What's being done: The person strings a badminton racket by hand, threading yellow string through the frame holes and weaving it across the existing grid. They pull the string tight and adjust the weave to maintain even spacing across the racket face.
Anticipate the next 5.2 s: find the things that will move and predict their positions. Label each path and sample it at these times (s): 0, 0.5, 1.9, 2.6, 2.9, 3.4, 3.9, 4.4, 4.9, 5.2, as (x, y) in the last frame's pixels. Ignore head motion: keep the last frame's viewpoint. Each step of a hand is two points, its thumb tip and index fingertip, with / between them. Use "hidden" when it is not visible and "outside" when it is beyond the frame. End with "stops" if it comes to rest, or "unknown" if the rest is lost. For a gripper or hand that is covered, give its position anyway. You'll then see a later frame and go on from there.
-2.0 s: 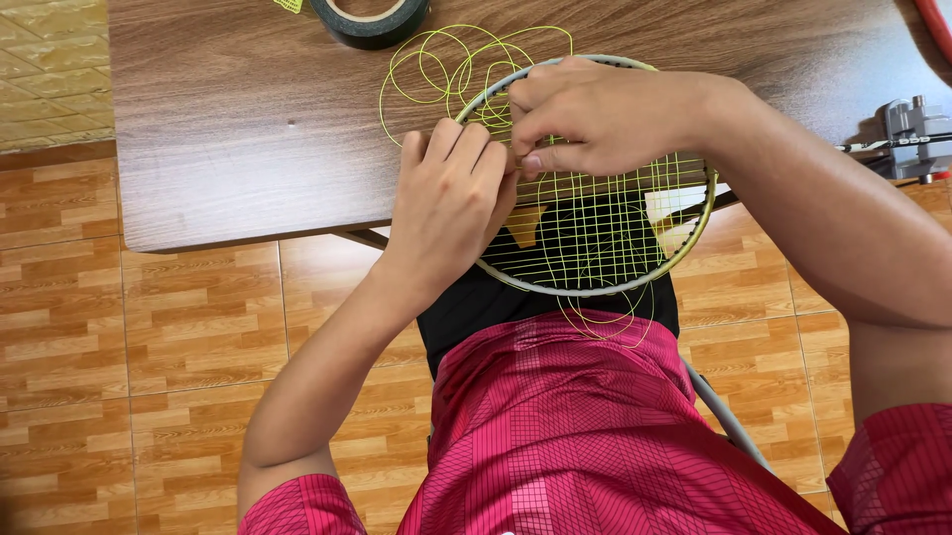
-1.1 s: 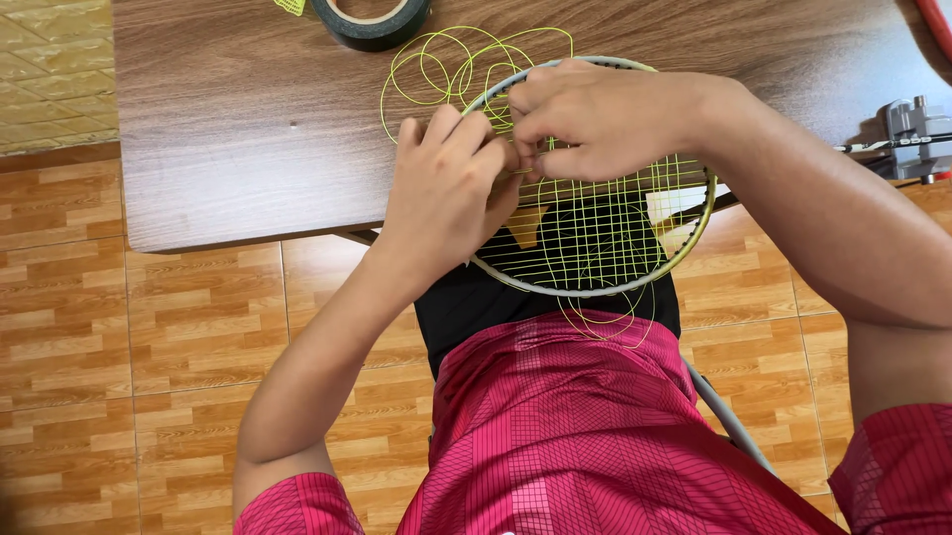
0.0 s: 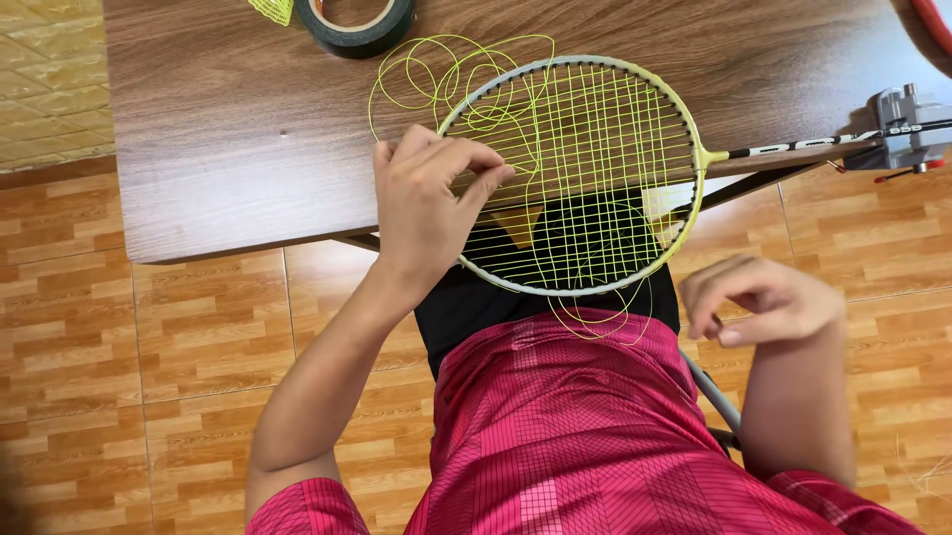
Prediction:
yellow racket string: (528, 149) (531, 158) (533, 164) (533, 164) (534, 166) (534, 170) stops
left hand: (512, 173)/(498, 173) (513, 185)/(500, 186) (512, 186)/(506, 174) (502, 188)/(517, 165) (504, 191)/(521, 160) (510, 202)/(523, 159) (491, 216)/(505, 201) (504, 234)/(506, 228) (502, 232)/(509, 208) (496, 225)/(500, 214)
right hand: (718, 336)/(696, 333) (586, 295)/(579, 280) (505, 221)/(501, 202) (502, 225)/(500, 208) (501, 215)/(502, 200) (508, 216)/(505, 204) (516, 214)/(511, 212) (521, 222)/(516, 217) stops

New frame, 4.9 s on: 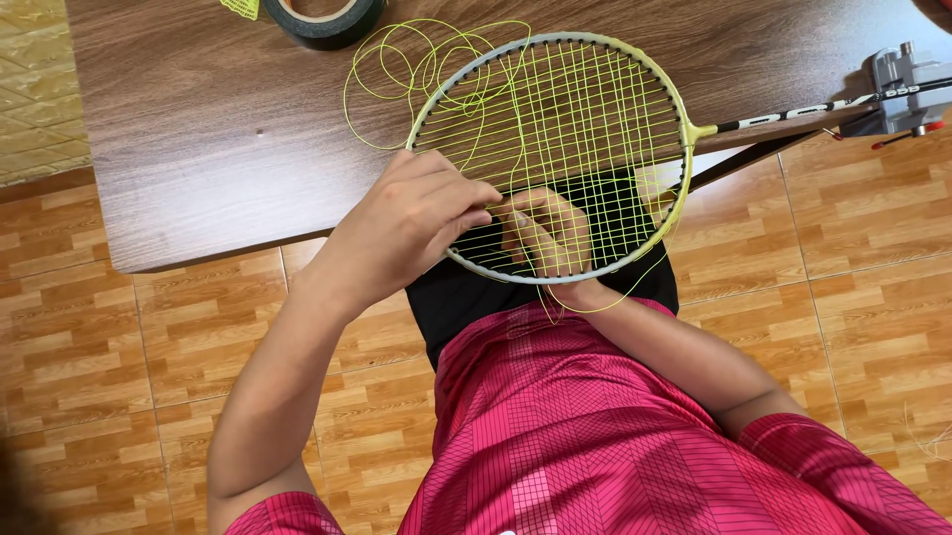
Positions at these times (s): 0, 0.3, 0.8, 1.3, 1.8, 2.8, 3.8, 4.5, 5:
left hand: (485, 225)/(491, 200) (480, 218)/(483, 207) (488, 207)/(483, 194) (492, 229)/(493, 215) (489, 235)/(487, 225) (486, 248)/(496, 236) (490, 251)/(491, 244) (493, 257)/(495, 249) (499, 264)/(497, 255)
right hand: (512, 214)/(505, 209) (510, 217)/(507, 207) (505, 224)/(502, 209) (504, 222)/(500, 217) (510, 218)/(507, 210) (504, 241)/(501, 238) (519, 239)/(518, 235) (513, 256)/(513, 249) (517, 251)/(517, 249)

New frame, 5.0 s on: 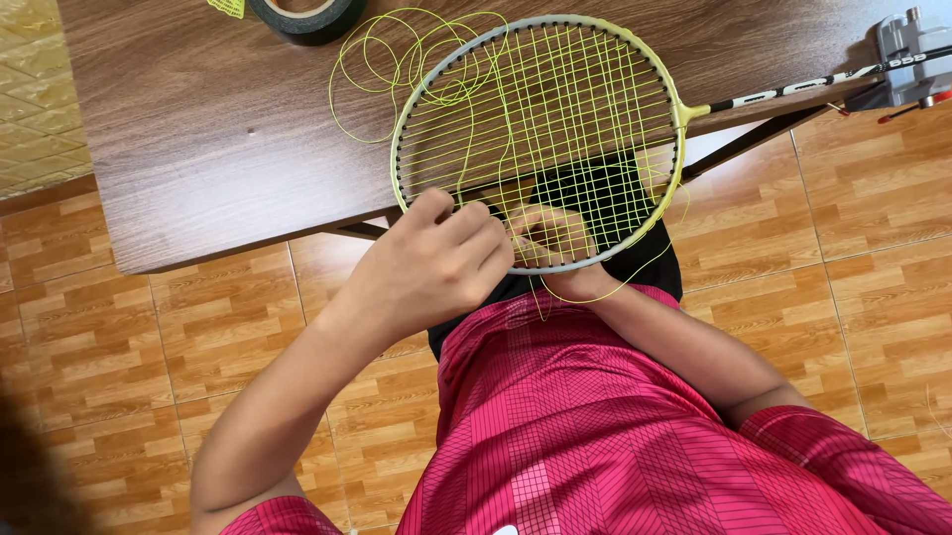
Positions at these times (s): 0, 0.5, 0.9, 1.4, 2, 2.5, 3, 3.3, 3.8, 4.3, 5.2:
yellow racket string: (503, 156) (501, 156) (499, 157) (497, 159) (495, 167) (491, 167) (492, 171) stops
left hand: (489, 256)/(487, 248) (490, 270)/(488, 258) (476, 256)/(473, 259) (480, 250)/(480, 248) (458, 284)/(452, 282) (506, 273)/(508, 262) (517, 273)/(501, 263) (522, 281)/(494, 261) (511, 290)/(490, 271) (503, 281)/(500, 259) (495, 278)/(498, 265)
right hand: (512, 244)/(513, 242) (514, 241)/(514, 236) (515, 253)/(513, 242) (505, 250)/(504, 241) (517, 241)/(514, 249) (514, 268)/(511, 268) (522, 265)/(509, 252) (523, 271)/(510, 263) (503, 232)/(506, 238) (511, 221)/(503, 218) (510, 229)/(495, 195)

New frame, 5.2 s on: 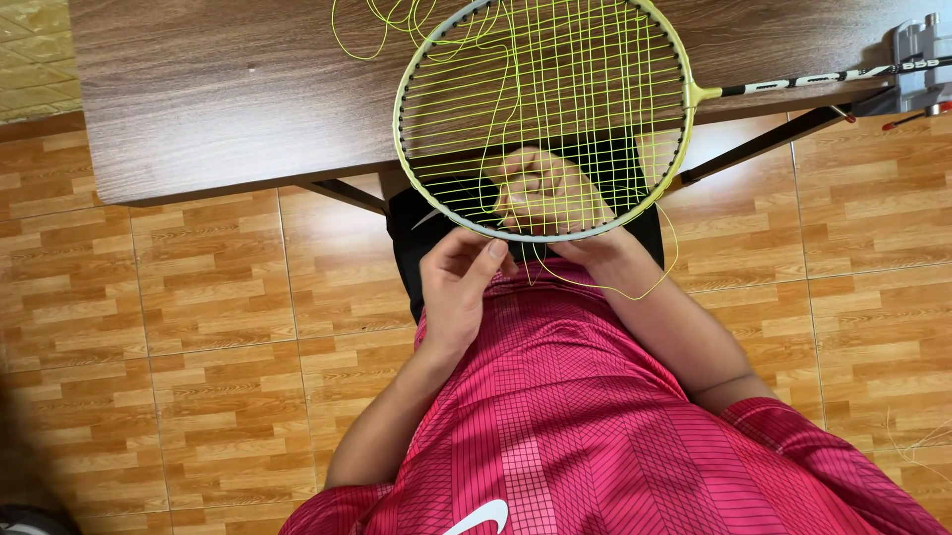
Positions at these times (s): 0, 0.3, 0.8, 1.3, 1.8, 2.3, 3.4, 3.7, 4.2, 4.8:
left hand: (496, 247)/(500, 235) (484, 238)/(466, 223) (511, 234)/(505, 219) (490, 234)/(489, 222) (470, 244)/(496, 220) (489, 258)/(491, 241) (495, 238)/(511, 215) (488, 257)/(506, 230) (483, 270)/(507, 249) (481, 255)/(480, 238)
right hand: (516, 199)/(505, 166) (515, 210)/(502, 175) (520, 212)/(500, 186) (519, 213)/(498, 200) (514, 219)/(502, 209) (519, 219)/(505, 213) (539, 211)/(516, 227) (542, 213)/(514, 227) (539, 258)/(530, 250) (551, 250)/(539, 261)

